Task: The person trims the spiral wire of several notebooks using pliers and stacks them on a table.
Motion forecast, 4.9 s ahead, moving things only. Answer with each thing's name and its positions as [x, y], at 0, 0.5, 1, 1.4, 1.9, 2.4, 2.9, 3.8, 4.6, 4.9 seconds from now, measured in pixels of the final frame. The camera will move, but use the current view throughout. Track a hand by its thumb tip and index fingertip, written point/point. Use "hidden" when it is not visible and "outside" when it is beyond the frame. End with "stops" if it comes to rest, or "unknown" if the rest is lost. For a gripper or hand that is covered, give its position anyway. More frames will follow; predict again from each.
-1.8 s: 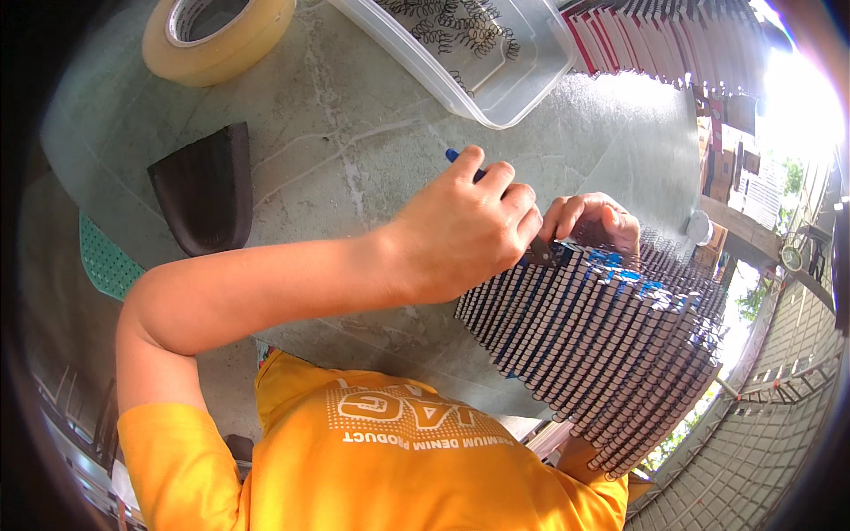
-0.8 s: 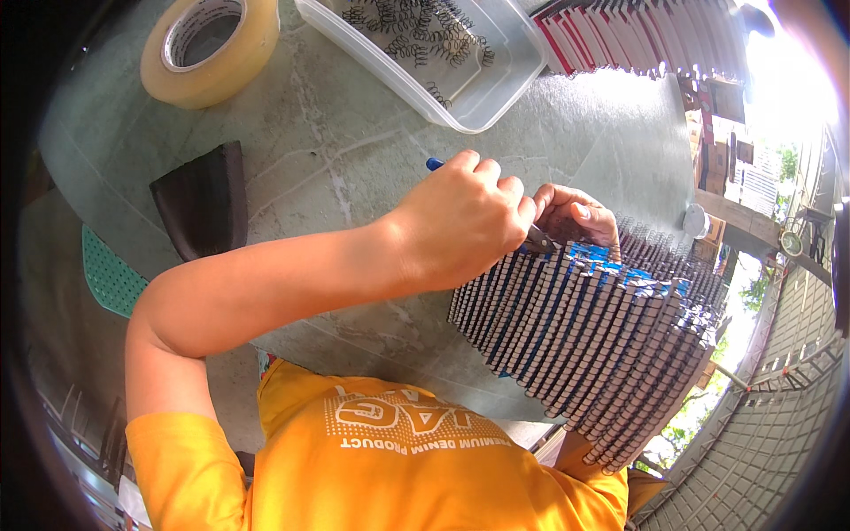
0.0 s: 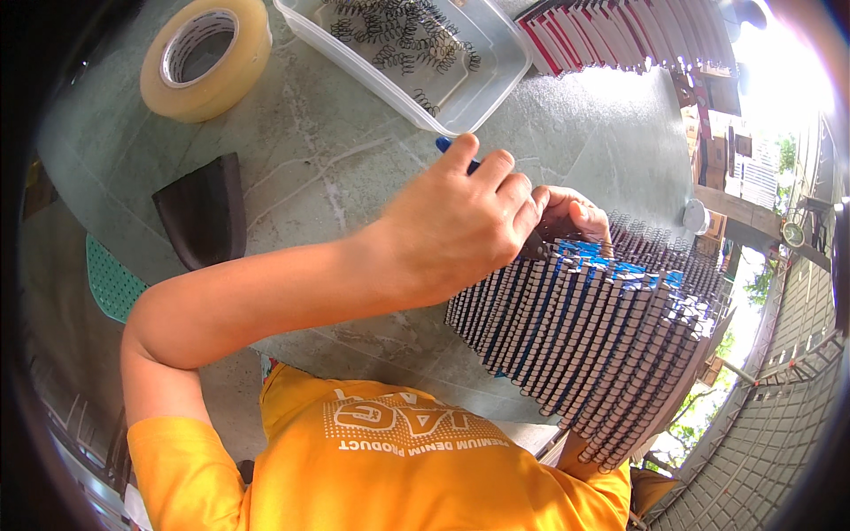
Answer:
blue-handled cutting pliers: [495, 210] [495, 214] [513, 220] [503, 220] [502, 241] [513, 223] [546, 211] [500, 260] [358, 193] [358, 193]
bunch of black spiral wire offcuts: hidden hidden hidden hidden hidden hidden hidden [564, 237] [545, 225] [513, 217]
left hand: [496, 223]/[514, 201] [481, 230]/[503, 205] [506, 234]/[519, 211] [494, 239]/[503, 221] [485, 251]/[502, 233] [503, 233]/[518, 214] [528, 230]/[557, 202] [478, 300]/[492, 263] [522, 214]/[533, 205] [562, 200]/[555, 223]
right hand: [586, 204]/[531, 218] [586, 209]/[539, 227] [587, 208]/[542, 223] [590, 214]/[553, 238] [592, 221]/[553, 242] [605, 204]/[547, 223] [609, 230]/[566, 235] [579, 234]/[578, 244] [575, 222]/[557, 215] [608, 193]/[586, 163]

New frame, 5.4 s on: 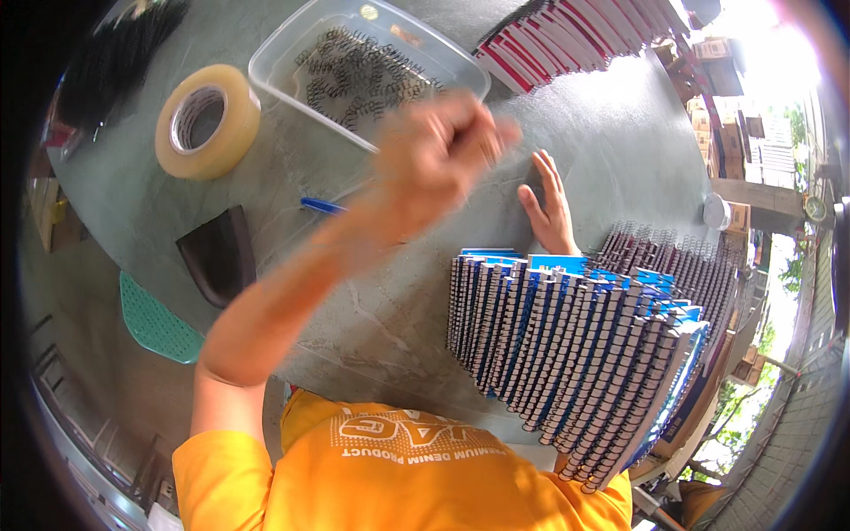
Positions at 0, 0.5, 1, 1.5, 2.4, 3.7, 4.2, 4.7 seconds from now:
blue-handled cutting pliers: [340, 219] [340, 219] [340, 219] [357, 234] [521, 242] [525, 245] [529, 254] [537, 239]
left hand: [499, 132]/[491, 144] [437, 41]/[433, 35] [415, 21]/[422, 5] [318, 268]/[359, 222] [491, 262]/[526, 215] [486, 267]/[526, 225] [501, 270]/[534, 242] [500, 248]/[541, 209]
right hand: [517, 191]/[533, 157] [503, 195]/[513, 165] [508, 200]/[518, 172] [712, 236]/[660, 222] [600, 226]/[573, 248] [618, 259]/[589, 272] [618, 259]/[577, 264] [611, 252]/[573, 262]

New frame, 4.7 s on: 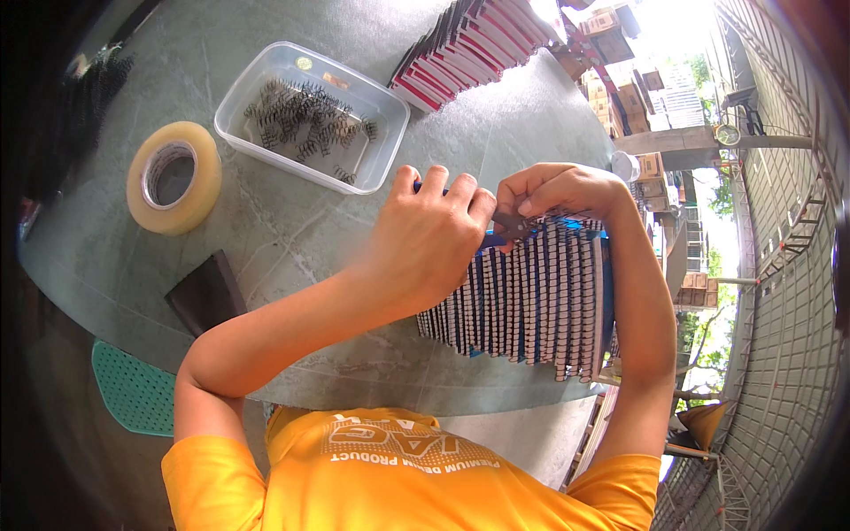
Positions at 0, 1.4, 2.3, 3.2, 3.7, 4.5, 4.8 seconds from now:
blue-handled cutting pliers: [474, 220] [486, 206] [491, 227] [503, 212] [507, 218] [449, 231] [332, 292]
bunch of black spiral wire offcuts: hidden [549, 203] [547, 205] [551, 202] [547, 204] [534, 214] [550, 205]
left hand: [449, 232]/[473, 197] [473, 222]/[494, 190] [473, 243]/[503, 209] [490, 228]/[509, 191] [483, 235]/[503, 198] [458, 266]/[455, 233] [342, 314]/[343, 286]
right hand: [530, 213]/[505, 229] [536, 122]/[494, 219] [527, 120]/[501, 223] [532, 116]/[501, 216] [524, 121]/[505, 221] [539, 222]/[511, 231] [541, 238]/[520, 236]

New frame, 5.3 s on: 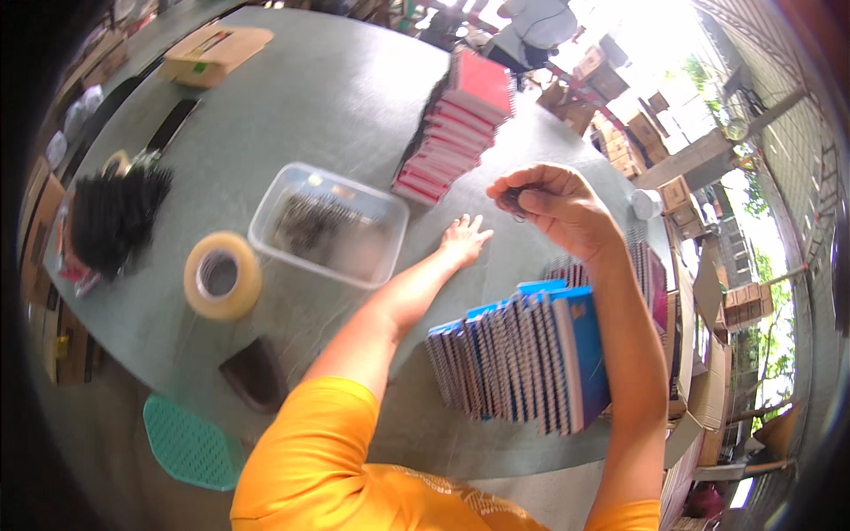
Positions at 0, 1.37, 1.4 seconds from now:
left hand: [476, 241]/[479, 232] [365, 389]/[377, 361] [373, 385]/[380, 361]
right hand: [525, 200]/[505, 183] [566, 296]/[564, 252] [574, 295]/[571, 255]

